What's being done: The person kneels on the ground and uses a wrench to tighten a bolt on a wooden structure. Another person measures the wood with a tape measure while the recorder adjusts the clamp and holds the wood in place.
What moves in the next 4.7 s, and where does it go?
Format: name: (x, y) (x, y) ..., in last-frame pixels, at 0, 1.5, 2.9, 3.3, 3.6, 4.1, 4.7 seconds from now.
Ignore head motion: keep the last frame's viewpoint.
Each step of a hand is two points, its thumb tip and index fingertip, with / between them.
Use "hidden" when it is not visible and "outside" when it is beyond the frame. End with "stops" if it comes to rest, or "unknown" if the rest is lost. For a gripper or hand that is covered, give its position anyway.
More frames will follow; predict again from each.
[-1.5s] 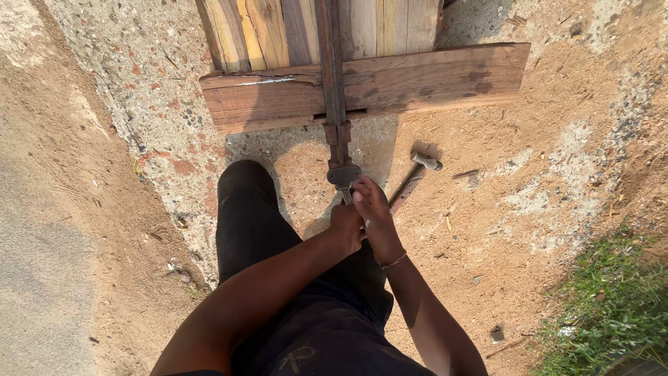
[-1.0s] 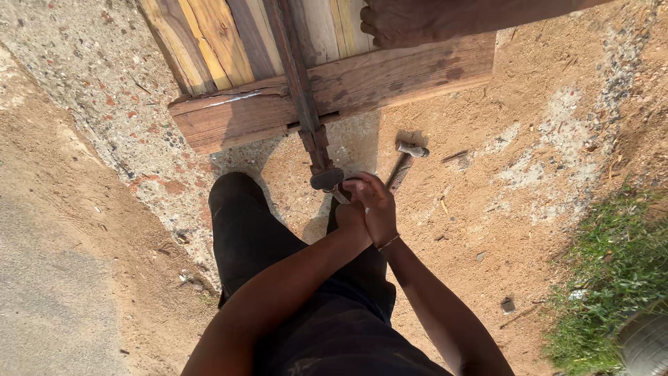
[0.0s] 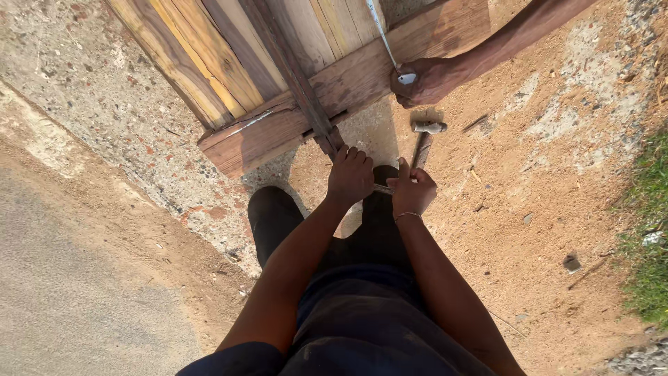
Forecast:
silver open-ended wrench: (385, 190) (387, 157) (421, 159) (416, 202) (360, 204) (361, 197) (364, 197)
left hand: (372, 168)/(369, 162) (380, 159)/(372, 159) (386, 154)/(382, 151) (387, 148)/(382, 130) (392, 154)/(390, 144) (392, 156)/(388, 147) (381, 163)/(380, 156)
right hand: (403, 159)/(398, 176) (415, 107)/(429, 100) (468, 135)/(449, 138) (399, 227)/(394, 214) (327, 258)/(332, 240) (329, 244)/(330, 220) (341, 250)/(353, 233)

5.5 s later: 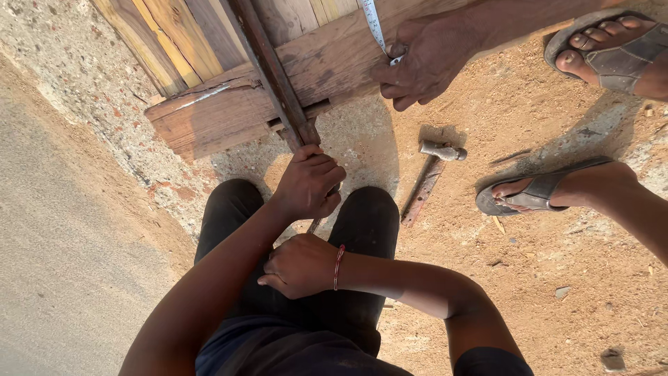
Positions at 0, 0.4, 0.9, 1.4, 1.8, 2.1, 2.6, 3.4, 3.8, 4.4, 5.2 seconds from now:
silver open-ended wrench: (313, 228) (303, 241) hidden hidden hidden hidden (339, 217) (325, 284) (299, 266) (298, 233) (298, 189)
left hand: (330, 191)/(334, 183) (329, 200)/(331, 192) (332, 220)/(338, 201) (323, 125)/(249, 141) (309, 107)/(238, 129) (312, 114)/(256, 135) (306, 115)/(261, 134) (352, 278)/(333, 222) (344, 315)/(345, 309) (344, 258)/(331, 273) (367, 188)/(353, 197)
right hand: (261, 285)/(282, 279) (274, 284)/(301, 283) (276, 323)/(305, 307) (272, 287)/(284, 273) (286, 293)/(294, 281) (295, 295)/(299, 284) (334, 296)/(328, 289) (343, 311)/(334, 294) (460, 53)/(510, 2) outside outside

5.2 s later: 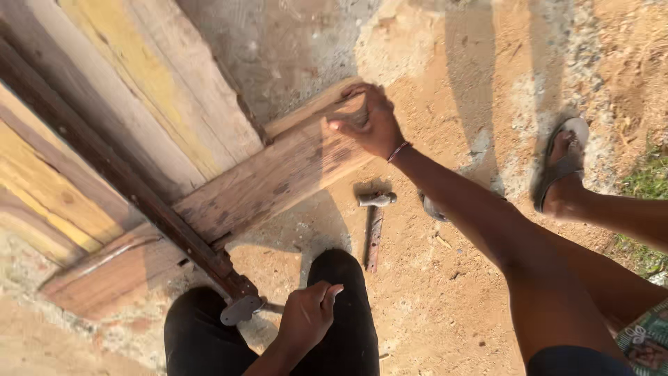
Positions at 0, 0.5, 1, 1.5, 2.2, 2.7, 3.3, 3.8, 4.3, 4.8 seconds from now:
silver open-ended wrench: (281, 310) (289, 298) (307, 320) (300, 318) hidden hidden hidden hidden hidden hidden
left hand: (341, 289)/(331, 300) (353, 253)/(343, 262) (345, 249)/(352, 265) (350, 259)/(346, 270) (340, 233)/(333, 244) (349, 230)/(340, 246) (358, 236)/(340, 242) (360, 228)/(351, 234) (373, 218)/(361, 223) (379, 259)/(363, 254)
right hand: (330, 125)/(345, 94) (316, 126)/(332, 92) (331, 136)/(345, 108) (348, 162)/(367, 129) (333, 151)/(353, 107) (337, 152)/(350, 113) (340, 130)/(360, 95) (344, 131)/(364, 101) (344, 130)/(363, 103) (348, 146)/(360, 131)

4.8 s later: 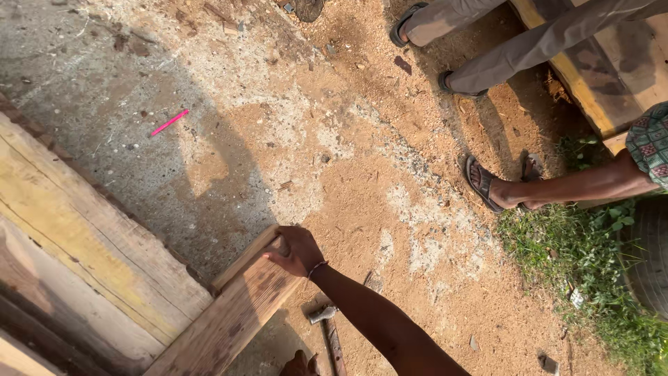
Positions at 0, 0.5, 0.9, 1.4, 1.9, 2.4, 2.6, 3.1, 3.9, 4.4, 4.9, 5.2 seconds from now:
silver open-ended wrench: hidden (307, 374) outside outside (301, 366) (300, 366) (300, 366) (306, 330) (319, 324) (305, 321) stops
left hand: (326, 356)/(313, 357) outside outside (273, 375)/(255, 365) (269, 374)/(258, 366) (273, 374)/outside outside outside outside outside (233, 357)/(220, 349) (230, 360)/(229, 354)
right hand: (267, 263)/(278, 247) (337, 305)/(344, 305) (324, 321)/(326, 313) (313, 313)/(310, 298) (310, 306)/(312, 284) (306, 296)/(315, 278) (305, 308)/(320, 285) (313, 307)/(310, 306) (303, 301)/(302, 297) (311, 283)/(313, 278) (308, 299)/(312, 282) (308, 299)/(312, 286)

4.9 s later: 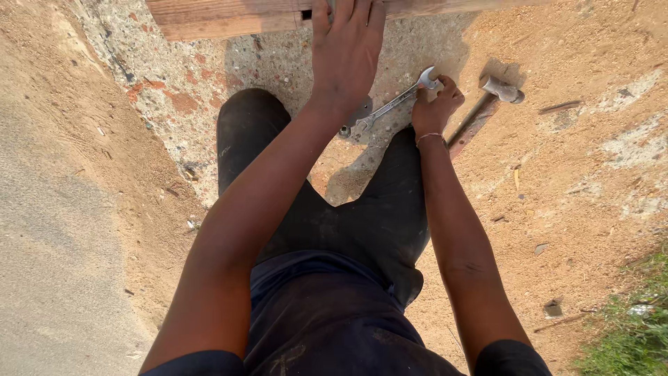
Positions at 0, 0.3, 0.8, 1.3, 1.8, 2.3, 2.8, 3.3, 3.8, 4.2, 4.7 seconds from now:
silver open-ended wrench: (397, 101) (397, 102) (408, 94) stops
left hand: (367, 30)/outside (368, 25)/(376, 15) (379, 45)/(386, 19) (231, 220)/(204, 201) (219, 211)/(208, 203) (223, 211)/(223, 205) (216, 141)/(171, 128) outside outside outside outside
right hand: (421, 88)/(442, 75) (423, 88)/(437, 79) (466, 83)/(462, 64) (468, 147)/(483, 125) (464, 148)/(487, 128) (476, 152)/(491, 133) (478, 141)/(489, 124) (442, 131)/(469, 115) (437, 138)/(454, 125) (432, 147)/(450, 135) (431, 143)/(451, 131)

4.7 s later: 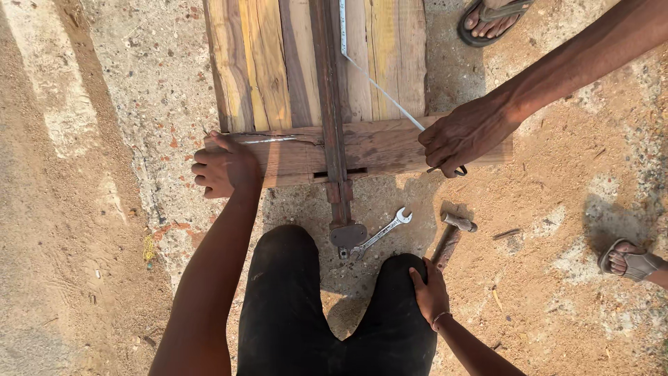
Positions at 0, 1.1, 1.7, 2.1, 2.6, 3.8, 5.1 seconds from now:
right hand: (411, 268)/(425, 258) (413, 254)/(431, 244) (413, 261)/(429, 250) (413, 271)/(427, 259) (408, 270)/(423, 260) stops

